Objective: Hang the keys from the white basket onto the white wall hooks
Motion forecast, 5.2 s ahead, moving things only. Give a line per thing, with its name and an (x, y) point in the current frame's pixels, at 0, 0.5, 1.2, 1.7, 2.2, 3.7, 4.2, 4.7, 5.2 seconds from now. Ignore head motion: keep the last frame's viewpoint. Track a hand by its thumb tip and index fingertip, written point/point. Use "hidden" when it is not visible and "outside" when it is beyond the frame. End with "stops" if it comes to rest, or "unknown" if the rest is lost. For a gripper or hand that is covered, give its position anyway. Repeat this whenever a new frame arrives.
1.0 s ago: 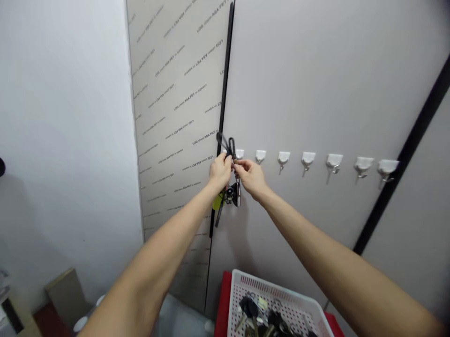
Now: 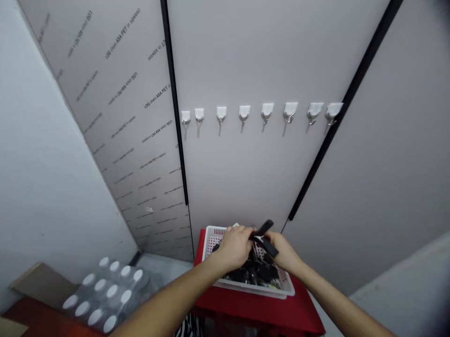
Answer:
keychain with lime green tag: (238, 227) (221, 237) (218, 245) (218, 245) (230, 249) (188, 189) (183, 170) (184, 174) (187, 181)
keychain with black and brown strap: (264, 243) (256, 258) hidden hidden hidden hidden hidden hidden hidden
left hand: (251, 240)/(256, 232) (236, 270)/(244, 254) (231, 169)/(236, 198) (227, 204)/(229, 221) (227, 242)/(233, 238) (191, 144)/(197, 151) (179, 129)/(182, 137) (181, 138)/(187, 142) (186, 143)/(185, 151)
right hand: (258, 239)/(250, 237) (261, 250)/(255, 250) (266, 169)/(265, 198) (237, 208)/(243, 226) (243, 258)/(242, 257) (188, 133)/(193, 138) (173, 122)/(177, 123) (173, 132)/(175, 129) (180, 136)/(183, 135)

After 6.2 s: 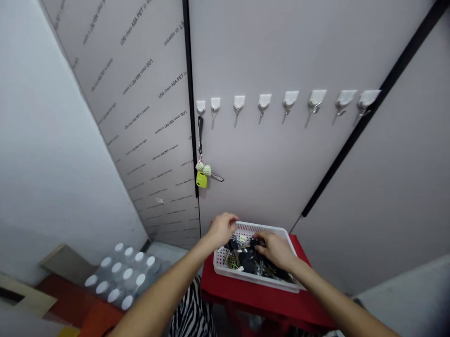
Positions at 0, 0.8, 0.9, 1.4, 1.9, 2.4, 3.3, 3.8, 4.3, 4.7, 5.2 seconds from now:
keychain with black and brown strap: hidden hidden hidden hidden (272, 233) (251, 242) (230, 177) (213, 136) (217, 143) (215, 146) (215, 146)
left hand: (234, 226)/(239, 221) (237, 239)/(238, 239) (241, 240)/(243, 237) (250, 250)/(252, 245) (260, 228)/(267, 237) (241, 214)/(245, 221) (233, 178)/(233, 183) (216, 126)/(219, 133) (221, 146)/(224, 145) (217, 163)/(213, 150) (247, 252)/(251, 246)
right hand: (258, 246)/(253, 239) (266, 238)/(259, 237) (270, 237)/(263, 236) (290, 266)/(272, 249) (279, 240)/(269, 230) (264, 259)/(251, 246) (229, 163)/(230, 165) (210, 110)/(213, 115) (213, 127)/(216, 129) (219, 145)/(220, 146) (264, 249)/(258, 242)

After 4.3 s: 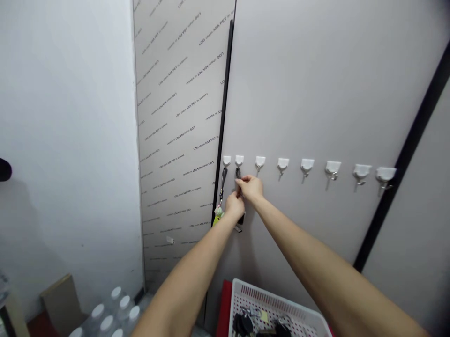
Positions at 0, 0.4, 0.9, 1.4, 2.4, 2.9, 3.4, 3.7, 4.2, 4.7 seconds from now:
small key bunch on silver clip: hidden hidden hidden hidden (280, 322) (288, 326) (278, 318) (276, 293) (265, 223) (257, 196)
left hand: (242, 197)/(245, 196) (238, 214)/(235, 200) outside/(275, 333) outside/(277, 320) (275, 331)/(277, 318) (281, 325)/(279, 322) (273, 303)/(269, 294) (272, 285)/(276, 280) (262, 222)/(265, 222) (255, 197)/(255, 195)
right hand: (236, 180)/(238, 181) (242, 198)/(242, 197) outside/(284, 328) outside/(281, 328) (289, 330)/(279, 307) (293, 323)/(296, 322) (290, 320)/(288, 321) (275, 301)/(269, 296) (263, 205)/(261, 208) (256, 181)/(255, 185)

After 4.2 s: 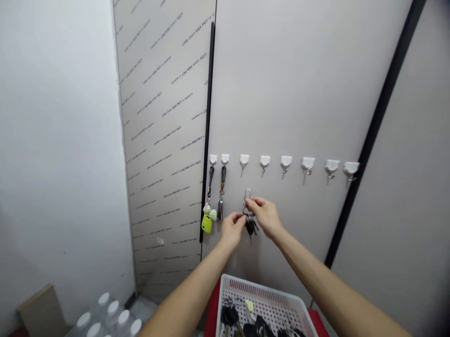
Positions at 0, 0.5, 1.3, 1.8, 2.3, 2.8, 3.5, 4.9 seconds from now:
small key bunch on silver clip: (250, 217) (243, 193) stops
black-headed keys on silver clip: hidden hidden (249, 331) (250, 333) (244, 304) (263, 240) (259, 194) (259, 193)
left hand: (246, 216)/(248, 216) (240, 194)/(240, 191) (240, 309)/(237, 303) (243, 303)/(243, 302) (245, 293)/(249, 290) (264, 249)/(263, 236) (260, 207)/(256, 201) (261, 318)/(263, 321)
right hand: (246, 200)/(245, 203) (240, 178)/(240, 182) (254, 336)/(248, 328) (257, 334)/(251, 328) (247, 298)/(241, 287) (263, 228)/(264, 229) (263, 182)/(262, 183) (272, 326)/(264, 323)

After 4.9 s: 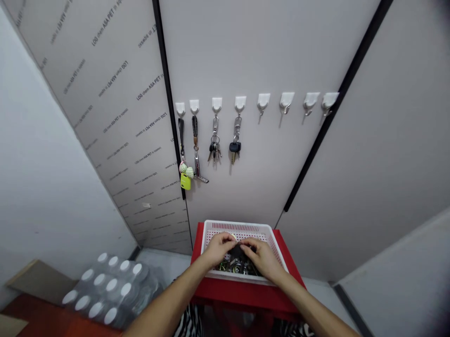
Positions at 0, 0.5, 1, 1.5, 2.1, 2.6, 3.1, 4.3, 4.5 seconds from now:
black keys on ring: (238, 249) (251, 202) (264, 121) (259, 129) stops
black and silver keys on ring: hidden hidden hidden hidden (243, 253) (242, 252) (248, 246) (282, 123) (280, 127)
left hand: (235, 243)/(237, 245) (249, 205)/(250, 198) (257, 122)/(260, 121) (253, 159)/(254, 156) (234, 254)/(239, 247) (238, 253)/(239, 249) (242, 244)/(243, 242) (275, 126)/(277, 123) (270, 154)/(271, 150)
right hand: (242, 246)/(237, 246) (256, 193)/(253, 199) (270, 107)/(266, 113) (271, 128)/(268, 126) (248, 255)/(242, 249) (249, 249)/(244, 249) (251, 238)/(247, 238) (292, 108)/(288, 108) (298, 120)/(293, 118)

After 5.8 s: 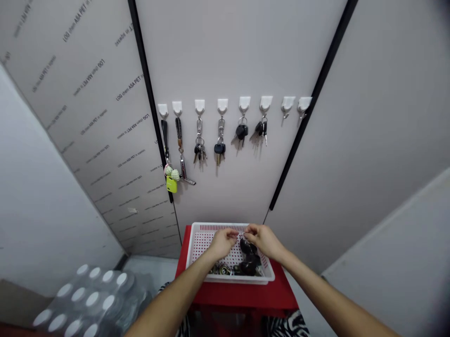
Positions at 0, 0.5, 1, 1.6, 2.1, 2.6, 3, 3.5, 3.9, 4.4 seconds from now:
black keys on double ring: (246, 244) (262, 202) (288, 124) (279, 134) stops
bulky black keys on ring: (250, 266) (250, 266) (250, 266) (250, 266) (245, 266) (242, 249) (264, 219) (312, 129) (305, 125) (304, 126)
left hand: (235, 240)/(239, 236) (259, 206)/(261, 200) (286, 137)/(289, 133) (255, 194)/(258, 190) (237, 270)/(242, 265) (240, 261)/(242, 251) (264, 226)/(269, 219) (299, 150)/(297, 141) (284, 159)/(284, 151) (241, 183)/(236, 169)
right hand: (246, 235)/(246, 239) (266, 190)/(267, 192) (296, 110)/(294, 111) (288, 156)/(283, 151) (250, 270)/(244, 264) (250, 242)/(248, 247) (268, 208)/(267, 212) (316, 115)/(311, 119) (311, 113)/(303, 117) (272, 174)/(268, 159)

